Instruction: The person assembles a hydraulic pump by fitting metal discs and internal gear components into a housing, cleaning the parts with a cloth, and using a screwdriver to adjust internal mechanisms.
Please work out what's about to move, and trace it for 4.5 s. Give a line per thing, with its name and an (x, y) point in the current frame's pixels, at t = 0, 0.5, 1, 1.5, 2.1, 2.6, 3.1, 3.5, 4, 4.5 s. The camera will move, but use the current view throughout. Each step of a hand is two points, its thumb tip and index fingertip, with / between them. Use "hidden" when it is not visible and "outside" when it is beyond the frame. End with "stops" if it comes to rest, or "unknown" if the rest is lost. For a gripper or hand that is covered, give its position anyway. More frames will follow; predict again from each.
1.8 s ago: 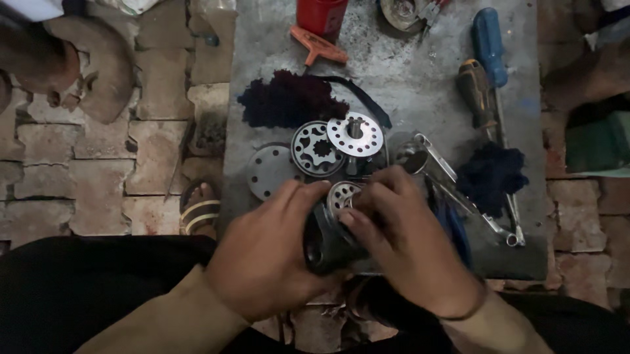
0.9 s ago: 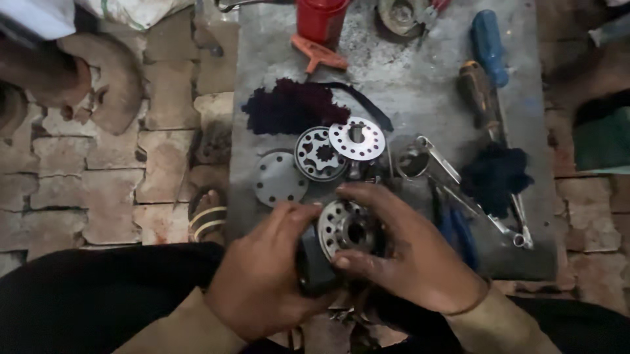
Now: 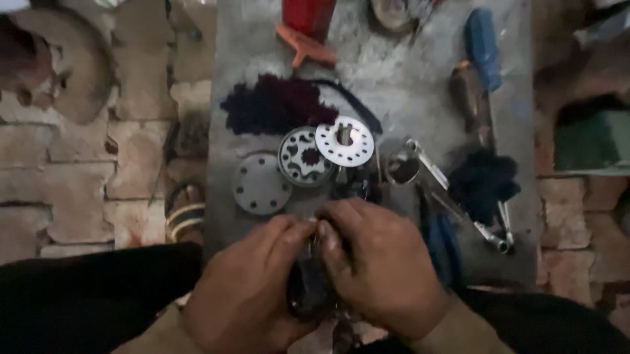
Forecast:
dark metal pump housing with perforated round face: (311, 275) (306, 258) (315, 256) (288, 259) (310, 250) (325, 260) (314, 261) (325, 295) (323, 262) (319, 237)
left hand: (326, 306)/(310, 222) (312, 286)/(300, 207) (300, 307)/(288, 215) (281, 304)/(273, 217) (333, 276)/(306, 219) (330, 286)/(336, 240) (340, 264)/(329, 244) (322, 321)/(342, 284) (334, 280)/(322, 250) (329, 275)/(332, 235)
right hand: (324, 231)/(324, 215) (320, 190)/(331, 201) (387, 144)/(360, 175) (329, 181)/(317, 201) (329, 185)/(312, 205) (356, 207)/(329, 212) (345, 235)/(305, 228) (362, 246)/(340, 229) (360, 241)/(342, 236) (354, 210)/(327, 192)

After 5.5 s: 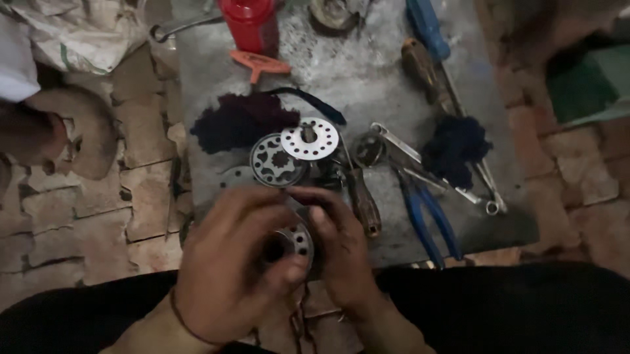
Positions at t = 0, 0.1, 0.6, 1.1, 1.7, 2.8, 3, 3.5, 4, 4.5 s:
dark metal pump housing with perforated round face: (292, 241) (276, 250) (233, 244) (233, 244) (233, 244) (233, 244) (233, 244) (233, 244) (233, 244) (287, 235)
metal engine valve with long stem and round head: (415, 175) (415, 175) (417, 162) (414, 132) (484, 210) (462, 206) (389, 195) (433, 167) (455, 188) (455, 154)
left hand: (305, 259)/(286, 211) (244, 228)/(244, 187) outside/(85, 162) outside/(26, 159) outside/(65, 155) outside/(60, 178) outside/(70, 175) outside/(67, 167) (27, 177)/(92, 165) (291, 282)/(282, 192)
right hand: (318, 205)/(297, 188) (324, 207)/(304, 189) (392, 171)/(403, 150) (377, 148)/(391, 137) (502, 191)/(480, 191) (386, 193)/(383, 209) (306, 205)/(320, 196) (345, 190)/(363, 182) (377, 192)/(383, 184) (427, 160)/(418, 153)

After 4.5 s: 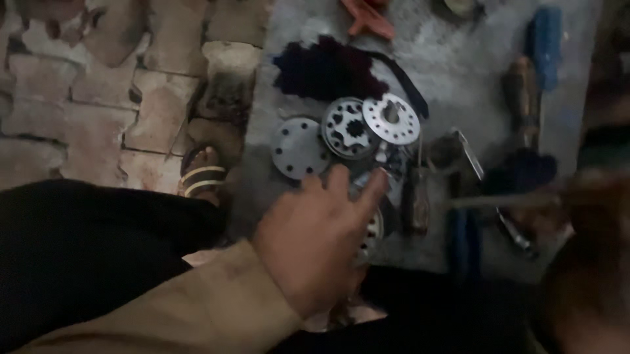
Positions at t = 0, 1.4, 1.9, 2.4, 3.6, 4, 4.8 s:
dark metal pump housing with perforated round face: (372, 228) (241, 208) (259, 214) (268, 218) (375, 242) (377, 259) (378, 259)
metal engine valve with long stem and round head: (522, 200) (496, 238) (449, 296) (428, 278) (500, 220) (500, 266) (496, 270)
left hand: (355, 274)/(377, 182) (174, 188)/(232, 166) (193, 194)/(248, 173) (203, 193)/(251, 174) (396, 286)/(370, 210) (393, 292)/(369, 221) (392, 301)/(372, 219)
right hand: (565, 213)/(535, 196) (498, 222)/(476, 218) (430, 291)/(403, 263) (413, 276)/(395, 253) (541, 242)/(507, 222) (556, 286)/(520, 260) (484, 273)/(482, 268)

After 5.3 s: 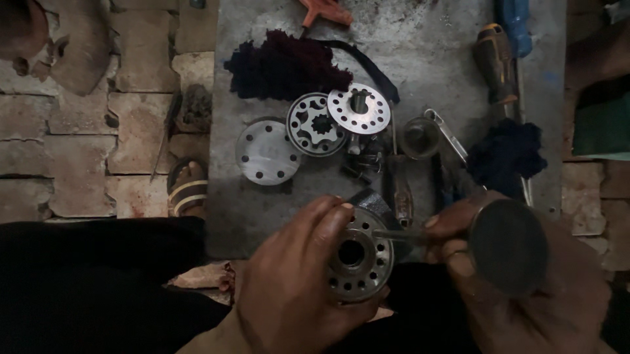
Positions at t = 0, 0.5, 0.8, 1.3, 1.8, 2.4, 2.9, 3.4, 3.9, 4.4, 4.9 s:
dark metal pump housing with perforated round face: (360, 250) (361, 250) (361, 250) (360, 251) (359, 249) (345, 256) (346, 249) (346, 249) (354, 243) stops
metal engine valve with long stem and round head: (463, 243) (479, 239) (441, 233) (458, 227) (537, 192) (460, 99) (460, 114) stops
small dark-handled screwdriver with orange end: (400, 183) (400, 183) (400, 183) (400, 183) (400, 183) (400, 183) (396, 192) (564, 184) (536, 239) (491, 267) (530, 228)
left hand: (385, 300)/(344, 204) (384, 300)/(341, 199) (384, 300)/(341, 196) (384, 307)/(338, 195) (378, 308)/(335, 195) (371, 317)/(329, 194) (317, 246)/(317, 100) (308, 285)/(317, 170) (310, 291)/(327, 194) (314, 293)/(331, 198) (317, 299)/(331, 202)
right hand: (465, 251)/(461, 241) (437, 218)/(440, 208) (438, 238)/(437, 232) (450, 232)/(448, 224) (524, 176)/(525, 163) (450, 113)/(465, 111) (413, 218)/(391, 195) (551, 181)/(554, 118) (543, 206)/(474, 231) (498, 220)/(451, 241) (485, 231)/(509, 179)

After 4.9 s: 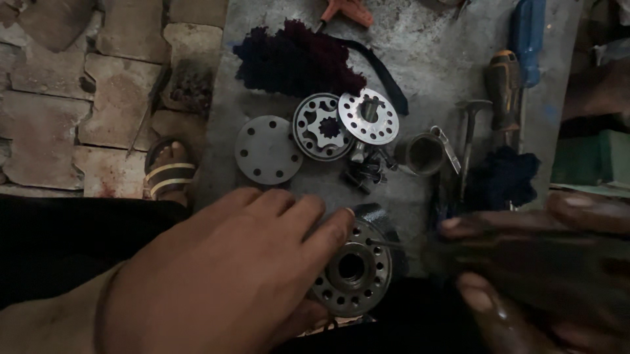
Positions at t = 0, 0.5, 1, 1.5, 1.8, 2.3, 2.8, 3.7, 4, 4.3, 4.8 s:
dark metal pump housing with perforated round face: (356, 265) (354, 262) (355, 265) (349, 264) (352, 265) (351, 265) (355, 262) (359, 244) (356, 262) stops
small dark-handled screwdriver with orange end: (522, 267) (513, 264) (438, 246) (446, 265) (466, 272) (458, 286) (461, 302) (400, 321) (466, 299) (427, 319) (441, 330)
left hand: (318, 323)/(339, 223) (304, 310)/(311, 224) (302, 284)/(302, 242) (300, 272)/(296, 246) (300, 264)/(299, 247) (302, 278)/(304, 249) (306, 279)/(303, 250) (302, 273)/(300, 248) (302, 282)/(301, 249) (293, 285)/(296, 252) (306, 321)/(303, 253)
right hand: (477, 263)/(506, 216) (429, 261)/(403, 170) (386, 242)/(445, 167) (419, 280)/(415, 208) (446, 279)/(429, 212) (450, 278)/(419, 223) (459, 243)/(395, 267) (374, 331)/(378, 260) (472, 289)/(416, 264) (420, 332)/(402, 270) (425, 324)/(409, 269)

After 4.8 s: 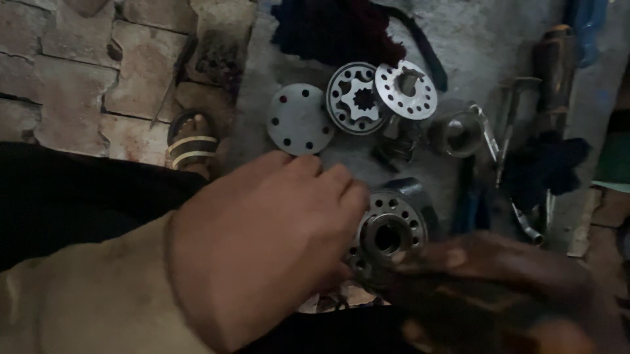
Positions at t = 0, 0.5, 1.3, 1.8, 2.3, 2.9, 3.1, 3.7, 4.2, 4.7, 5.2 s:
dark metal pump housing with perforated round face: (392, 232) (392, 234) (393, 229) (390, 231) (394, 225) (390, 228) (394, 227) (391, 217) (397, 211) stops
small dark-handled screwdriver with orange end: (482, 307) (528, 306) (538, 321) (504, 316) (577, 290) (585, 299) (556, 298) (531, 293) (520, 287) (525, 290) (551, 284)
left hand: (337, 288)/(337, 219) (338, 282)/(331, 218) (328, 258)/(331, 213) (332, 245)/(340, 210) (339, 236)/(339, 213) (338, 240)/(335, 218) (341, 243)/(340, 216) (350, 231)/(341, 219) (353, 239)/(342, 219) (357, 233)/(346, 219) (352, 242)/(339, 220)
right hand: (464, 301)/(447, 245) (499, 291)/(475, 240) (512, 279)/(479, 242) (449, 334)/(464, 261) (602, 264)/(529, 252) (562, 255)/(494, 244) (532, 302)/(524, 245) (422, 276)/(437, 255) (423, 270)/(444, 244) (490, 283)/(498, 228) (451, 268)/(471, 236)

